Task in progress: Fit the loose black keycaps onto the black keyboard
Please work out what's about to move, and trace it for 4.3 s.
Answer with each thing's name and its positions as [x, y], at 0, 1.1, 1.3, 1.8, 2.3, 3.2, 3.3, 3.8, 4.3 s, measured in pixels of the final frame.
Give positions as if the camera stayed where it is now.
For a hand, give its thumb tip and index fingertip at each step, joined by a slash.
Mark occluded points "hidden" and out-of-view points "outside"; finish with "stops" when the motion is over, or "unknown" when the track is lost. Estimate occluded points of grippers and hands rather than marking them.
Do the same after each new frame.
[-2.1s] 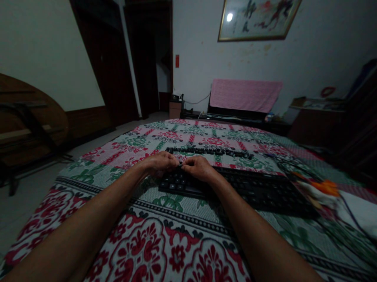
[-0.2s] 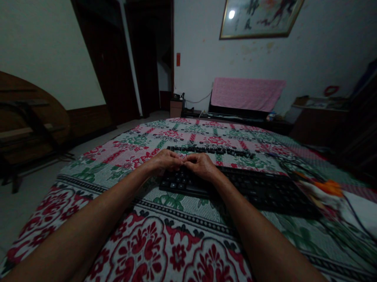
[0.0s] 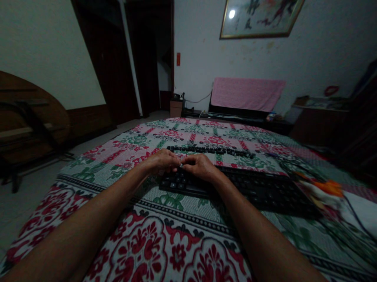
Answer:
right hand: [184, 167]/[179, 165] [185, 172]/[184, 171] [185, 171]/[184, 171] [185, 170]/[183, 171] [185, 170]/[184, 172] [185, 170]/[184, 173] [185, 170]/[184, 174] [188, 163]/[191, 171] [190, 157]/[189, 162]

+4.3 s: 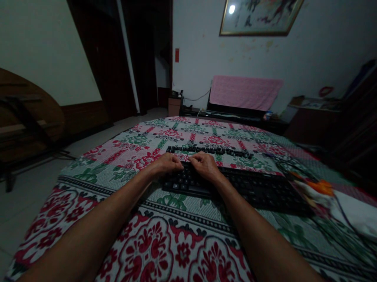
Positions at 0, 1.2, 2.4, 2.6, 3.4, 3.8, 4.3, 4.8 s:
black keycap: [168, 150] [173, 149] [173, 155] [175, 155] [183, 157] [185, 156] [184, 158] [183, 159]
left hand: [184, 168]/[181, 171] [174, 152]/[172, 152] [173, 157]/[174, 157] [176, 155]/[175, 155] [184, 158]/[181, 161] [185, 159]/[182, 163] [184, 161]/[183, 165] [184, 158]/[182, 161]
right hand: [192, 158]/[190, 163] [193, 160]/[192, 166] [193, 160]/[190, 164] [193, 161]/[189, 162] [187, 159]/[183, 157] [189, 157]/[184, 157] [189, 157]/[184, 157] [187, 160]/[185, 160]

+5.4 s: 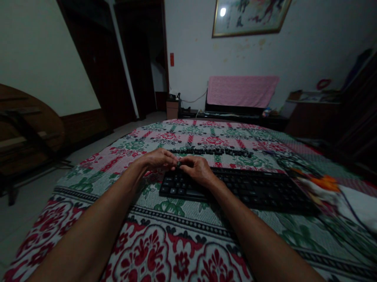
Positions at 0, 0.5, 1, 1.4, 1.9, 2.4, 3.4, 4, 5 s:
left hand: [177, 164]/[178, 164] [177, 169]/[179, 166] [177, 169]/[179, 166] [176, 168]/[180, 168] [173, 171]/[172, 174] [169, 174]/[172, 174] [170, 175]/[174, 173] [173, 169]/[172, 171] [176, 167]/[177, 164]
right hand: [182, 166]/[178, 162] [182, 169]/[179, 163] [183, 169]/[178, 162] [181, 168]/[178, 166] [183, 169]/[177, 170] [186, 164]/[179, 163] [187, 163]/[180, 161] [185, 164]/[179, 161] [180, 166]/[175, 164]

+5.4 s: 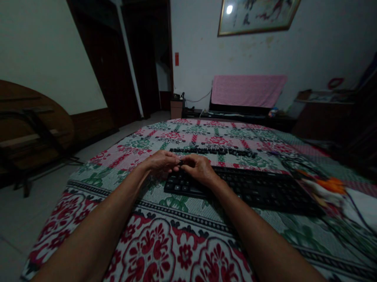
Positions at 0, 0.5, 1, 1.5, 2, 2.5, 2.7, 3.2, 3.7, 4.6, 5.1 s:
black keycap: [180, 164] [181, 164] [182, 163] [183, 163] [182, 163] [178, 168] [178, 171] stops
left hand: [181, 162]/[180, 163] [180, 165]/[182, 161] [180, 165]/[183, 161] [181, 166]/[183, 161] [182, 165]/[182, 161] [177, 170]/[178, 167] [176, 173]/[178, 171] stops
right hand: [184, 166]/[181, 161] [186, 166]/[182, 166] [186, 166]/[182, 162] [186, 166]/[182, 161] [185, 166]/[182, 165] [191, 161]/[186, 158] [191, 161]/[186, 158] [191, 164]/[184, 164] [191, 171]/[179, 172] stops

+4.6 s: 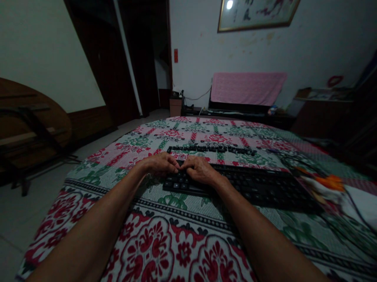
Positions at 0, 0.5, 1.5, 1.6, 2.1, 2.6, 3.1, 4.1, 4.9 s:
black keycap: [169, 150] [169, 150] [169, 150] [169, 150] [169, 150] [168, 155] [171, 162] [179, 161] [181, 161]
left hand: [177, 172]/[179, 170] [177, 172]/[179, 169] [179, 167]/[177, 167] [178, 164]/[176, 165] [170, 152]/[164, 151] [168, 156]/[165, 157] [171, 165]/[166, 167] [177, 165]/[178, 164] [177, 164]/[179, 161]
right hand: [190, 169]/[179, 172] [188, 169]/[178, 171] [188, 166]/[180, 168] [189, 164]/[182, 166] [190, 164]/[183, 166] [190, 164]/[183, 166] [189, 164]/[183, 166] [184, 160]/[178, 158] [185, 161]/[178, 159]

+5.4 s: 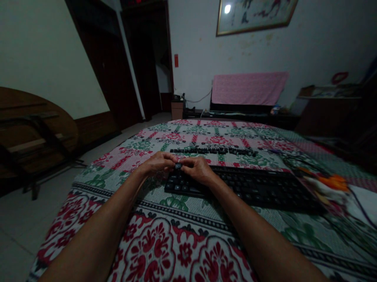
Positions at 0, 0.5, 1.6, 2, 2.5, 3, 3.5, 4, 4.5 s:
left hand: [175, 166]/[177, 163] [178, 167]/[180, 164] [173, 174]/[174, 173] [173, 173]/[175, 172] [173, 173]/[176, 172] [174, 174]/[175, 173] [175, 173]/[175, 172] [175, 174]/[176, 173] [173, 171]/[174, 172]
right hand: [184, 167]/[177, 165] [184, 166]/[179, 165] [183, 169]/[175, 169] stops

